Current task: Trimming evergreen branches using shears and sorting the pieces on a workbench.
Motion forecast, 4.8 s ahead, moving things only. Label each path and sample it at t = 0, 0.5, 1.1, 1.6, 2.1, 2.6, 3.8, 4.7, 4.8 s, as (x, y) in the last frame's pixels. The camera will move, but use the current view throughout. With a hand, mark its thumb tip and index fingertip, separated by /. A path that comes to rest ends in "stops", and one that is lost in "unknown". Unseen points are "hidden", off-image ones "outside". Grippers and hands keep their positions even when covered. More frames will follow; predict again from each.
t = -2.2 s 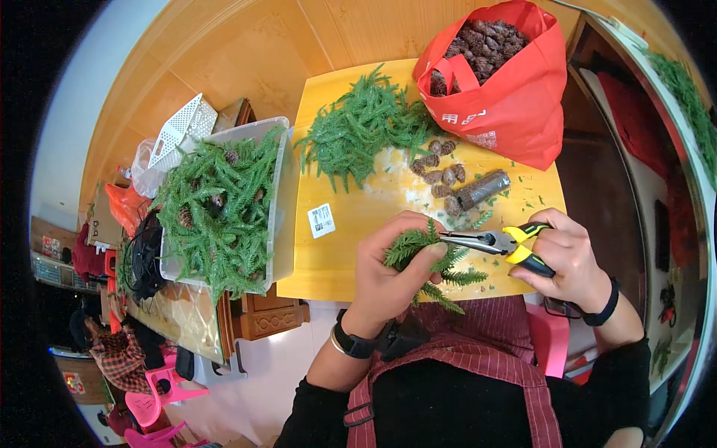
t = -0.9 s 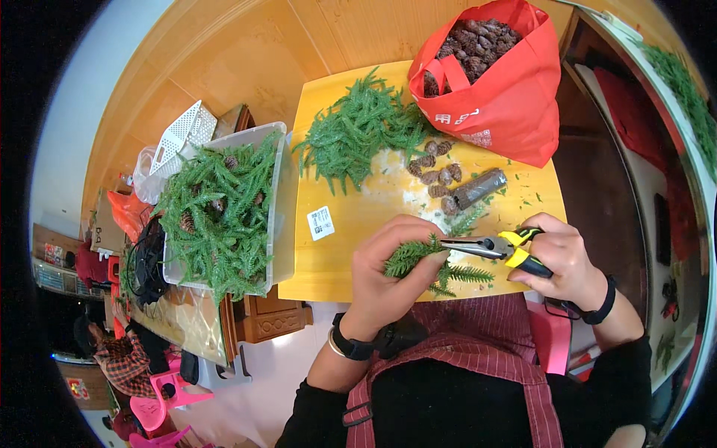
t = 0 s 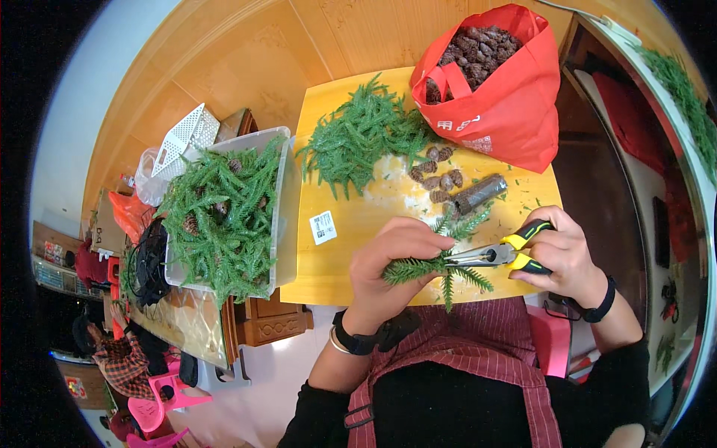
yellow and black needle-nose pliers: (505, 254) (507, 252) (508, 249) (508, 267) (525, 308) (536, 248) (519, 253) (512, 271) (512, 271)
evergreen sprig with pine cone: (437, 263) (436, 260) (429, 250) (440, 267) (430, 280) (415, 286) (214, 194) hidden hidden
left hand: (446, 273)/(436, 252) (445, 267)/(444, 241) (431, 262)/(427, 256) (436, 274)/(431, 260) (432, 287)/(427, 257) (402, 288)/(404, 241) (231, 206)/(219, 180) (358, 259)/(369, 238) (376, 239)/(384, 220)
right hand: (511, 279)/(530, 255) (512, 276)/(534, 256) (507, 284)/(525, 255) (503, 298)/(525, 269) (528, 316)/(525, 302) (537, 259)/(548, 253) (528, 261)/(532, 252) (412, 162)/(411, 139) (409, 156)/(411, 131)

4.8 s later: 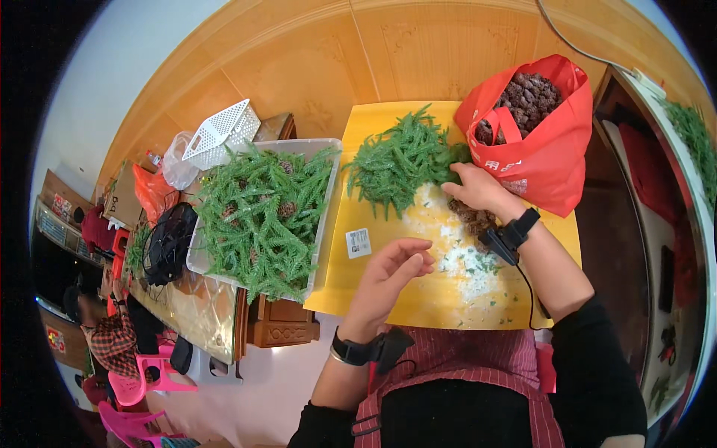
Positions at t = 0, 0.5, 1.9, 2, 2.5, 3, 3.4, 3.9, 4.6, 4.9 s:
yellow and black needle-nose pliers: (540, 299) (540, 299) (540, 299) (540, 299) (540, 299) hidden hidden hidden (538, 271) (539, 272)
evergreen sprig: (450, 170) (464, 249) (483, 247) (478, 251) (481, 257) (488, 267) (497, 271) (497, 276) (496, 252) (498, 252)
left hand: (420, 259)/(428, 244) (419, 224)/(435, 215) (459, 251)/(448, 216) (458, 250)/(448, 217) (454, 252)/(447, 222) (476, 282)/(478, 262) (479, 272)/(491, 260) (490, 282)/(491, 264) (485, 274)/(488, 267) (480, 279)/(486, 278)
right hand: (449, 188)/(453, 164) (511, 258)/(489, 248) (515, 254)/(516, 228) (512, 266)/(508, 243) (493, 274)/(495, 242) (499, 274)/(498, 241) (511, 273)/(509, 246) (511, 277)/(512, 249) (540, 307)/(552, 272) (544, 303)/(556, 275)

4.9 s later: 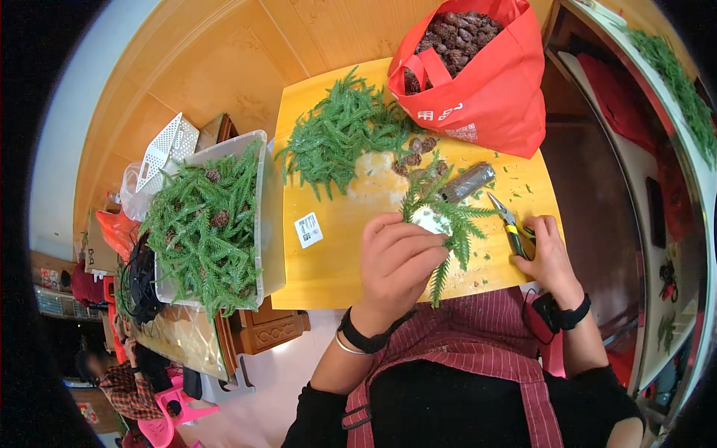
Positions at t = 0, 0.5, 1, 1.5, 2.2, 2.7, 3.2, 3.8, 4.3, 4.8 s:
yellow and black needle-nose pliers: (511, 225) (536, 251) (506, 254) (503, 252) (486, 249) (477, 247) (466, 253) (482, 248) (504, 268) (523, 227)
evergreen sprig: (447, 217) (444, 224) (443, 222) (444, 226) (446, 239) (445, 237) (439, 244) (441, 238) (445, 243) (447, 243)
left hand: (434, 251)/(438, 249) (431, 245)/(428, 224) (428, 247)/(431, 232) (430, 254)/(438, 240) (444, 258)/(446, 243) (440, 257)/(438, 243) (431, 261)/(430, 247) (433, 264)/(435, 252) (435, 266)/(437, 265) (431, 270)/(435, 266)
right hand: (523, 256)/(531, 224) (542, 291)/(540, 286) (525, 291)/(531, 286) (521, 285)/(531, 278) (515, 291)/(503, 282) (503, 284)/(509, 274) (489, 285)/(494, 278) (505, 280)/(500, 278) (522, 302)/(516, 294) (529, 257)/(541, 250)

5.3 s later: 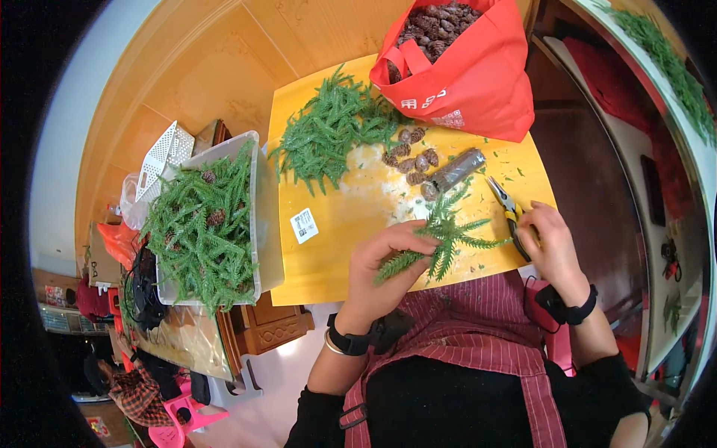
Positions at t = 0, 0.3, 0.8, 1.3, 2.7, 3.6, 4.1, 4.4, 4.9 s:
yellow and black needle-nose pliers: (512, 212) (498, 198) stops
evergreen sprig: (444, 232) (460, 227) (440, 218) (369, 218) (337, 234) stops
small brown pine cone: (416, 178) (416, 178) (416, 178) (416, 178) (385, 195) (391, 203) (409, 199) (412, 200) (417, 205)
thin brown wire: hidden hidden hidden hidden hidden (468, 148) (452, 179) (441, 192) (433, 193)
left hand: (427, 260)/(426, 247) (435, 263)/(437, 259) (433, 260)/(437, 253) (377, 250)/(379, 228) (390, 204)/(385, 191) (393, 213)/(381, 195) (414, 218)/(403, 188) (422, 220)/(405, 189) (423, 224)/(408, 192)
right hand: (525, 235)/(531, 226) (487, 249)/(491, 228) (466, 233)/(465, 229) (469, 206)/(466, 202) (423, 182)/(421, 178) (479, 145)/(475, 142) (475, 160)/(473, 160) (463, 177)/(465, 180) (464, 183)/(465, 182)

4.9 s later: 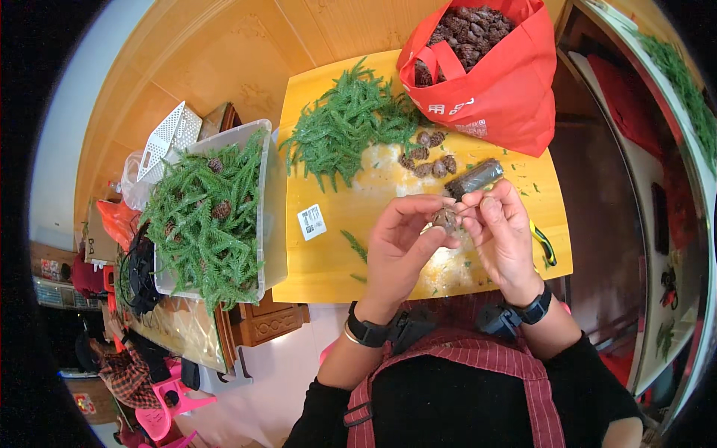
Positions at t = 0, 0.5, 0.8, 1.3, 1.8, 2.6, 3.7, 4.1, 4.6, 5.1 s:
small brown pine cone: (445, 221) (443, 221) (439, 225) (443, 231) (440, 230) (445, 244) (450, 244) (457, 257) stops
thin brown wire: (458, 207) (456, 210) (454, 214) (453, 214) (445, 215) (452, 237) (456, 226) (473, 245) (470, 242) (462, 236)
left hand: (445, 238)/(433, 204) (414, 217)/(430, 204) (406, 215)/(428, 211) (414, 222)/(431, 219) (420, 221)/(436, 219) (439, 246)/(453, 225) (448, 248)/(452, 230) (452, 261)/(458, 242) (455, 261)/(459, 245) (447, 257)/(453, 244)
right hand: (490, 200)/(490, 198) (485, 207)/(482, 201) (473, 213)/(469, 206) (475, 204)/(469, 203) (470, 214)/(470, 211) (460, 241)/(437, 215) (473, 240)/(457, 236) (472, 232)/(461, 236) (471, 224)/(468, 230) (474, 260)/(460, 236)

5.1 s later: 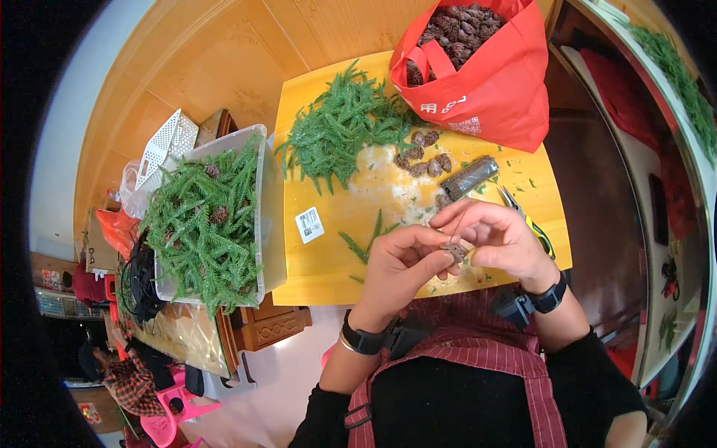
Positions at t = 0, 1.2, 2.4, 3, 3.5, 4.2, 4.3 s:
yellow and black needle-nose pliers: (528, 222) (528, 222) (530, 224) (499, 243) stops
small brown pine cone: (454, 252) (458, 242) (426, 232) (432, 237) (432, 233) (423, 232) (429, 224)
thin brown wire: (458, 232) (467, 233) (434, 212) (442, 218) (439, 215) (448, 212) (449, 206)
left hand: (444, 254)/(449, 241) (458, 251)/(455, 233) (401, 221)/(417, 215) (410, 225)/(424, 219) (423, 236)/(425, 222) (429, 232)/(423, 210) (432, 233)/(427, 210)
right hand: (471, 255)/(456, 232) (467, 243)/(474, 239) (535, 256)/(538, 253) (511, 272)/(514, 263) (513, 270)/(528, 266) (512, 269)/(522, 269) (513, 269)/(521, 268)

